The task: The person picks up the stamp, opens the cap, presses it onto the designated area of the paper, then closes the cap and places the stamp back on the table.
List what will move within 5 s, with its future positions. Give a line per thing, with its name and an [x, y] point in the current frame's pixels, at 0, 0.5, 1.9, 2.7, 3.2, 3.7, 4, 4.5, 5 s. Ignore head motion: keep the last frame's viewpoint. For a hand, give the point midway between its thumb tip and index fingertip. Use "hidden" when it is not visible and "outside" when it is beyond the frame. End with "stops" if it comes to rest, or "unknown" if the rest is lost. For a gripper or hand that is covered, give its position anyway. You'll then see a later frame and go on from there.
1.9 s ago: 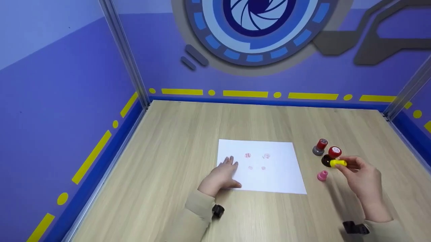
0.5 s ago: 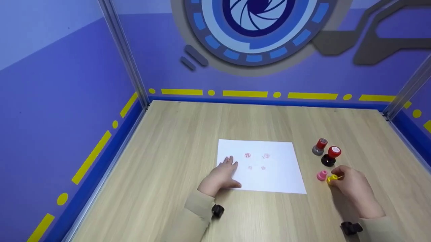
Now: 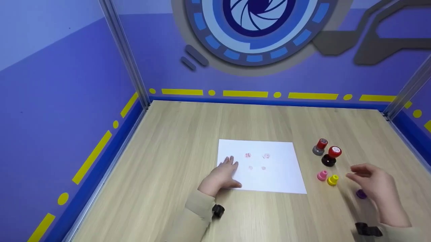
small purple stamp: [362, 194] [362, 194] [367, 177] [341, 163] [312, 162] [290, 162] [281, 162] [267, 164] [265, 164]
purple stamp cap: [360, 196] [360, 196] [362, 179] [337, 166] [308, 164] [287, 166] [277, 165] [262, 164] [261, 165]
right hand: [351, 174] [366, 186] [369, 175] [341, 162] [314, 161] [293, 162] [284, 162] [271, 165] [269, 165]

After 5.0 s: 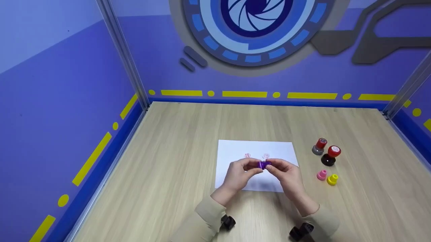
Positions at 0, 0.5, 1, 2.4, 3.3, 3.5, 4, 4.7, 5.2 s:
small purple stamp: [265, 164] [272, 159] [277, 161] [275, 165] [276, 166] [275, 166] [275, 165] [276, 152] [264, 159]
purple stamp cap: [260, 165] [253, 161] [250, 158] [249, 158] [248, 158] [248, 158] [248, 157] [249, 158] [253, 160]
left hand: [264, 168] [259, 164] [255, 161] [254, 161] [253, 161] [253, 161] [253, 161] [254, 161] [258, 163]
right hand: [269, 165] [275, 159] [278, 161] [276, 167] [277, 168] [277, 168] [277, 168] [278, 152] [266, 161]

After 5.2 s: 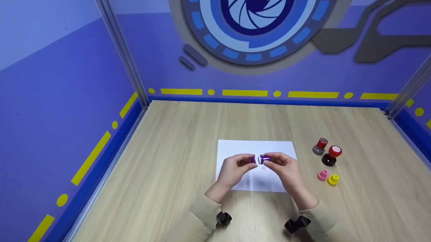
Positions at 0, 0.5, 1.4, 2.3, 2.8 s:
small purple stamp: [264, 159] [261, 161] [261, 161] [320, 144] [351, 167]
purple stamp cap: [253, 160] [255, 161] [257, 162] [314, 144] [346, 169]
left hand: [258, 163] [260, 164] [260, 163] [237, 172] [236, 173]
right hand: [266, 161] [263, 164] [264, 163] [322, 145] [350, 167]

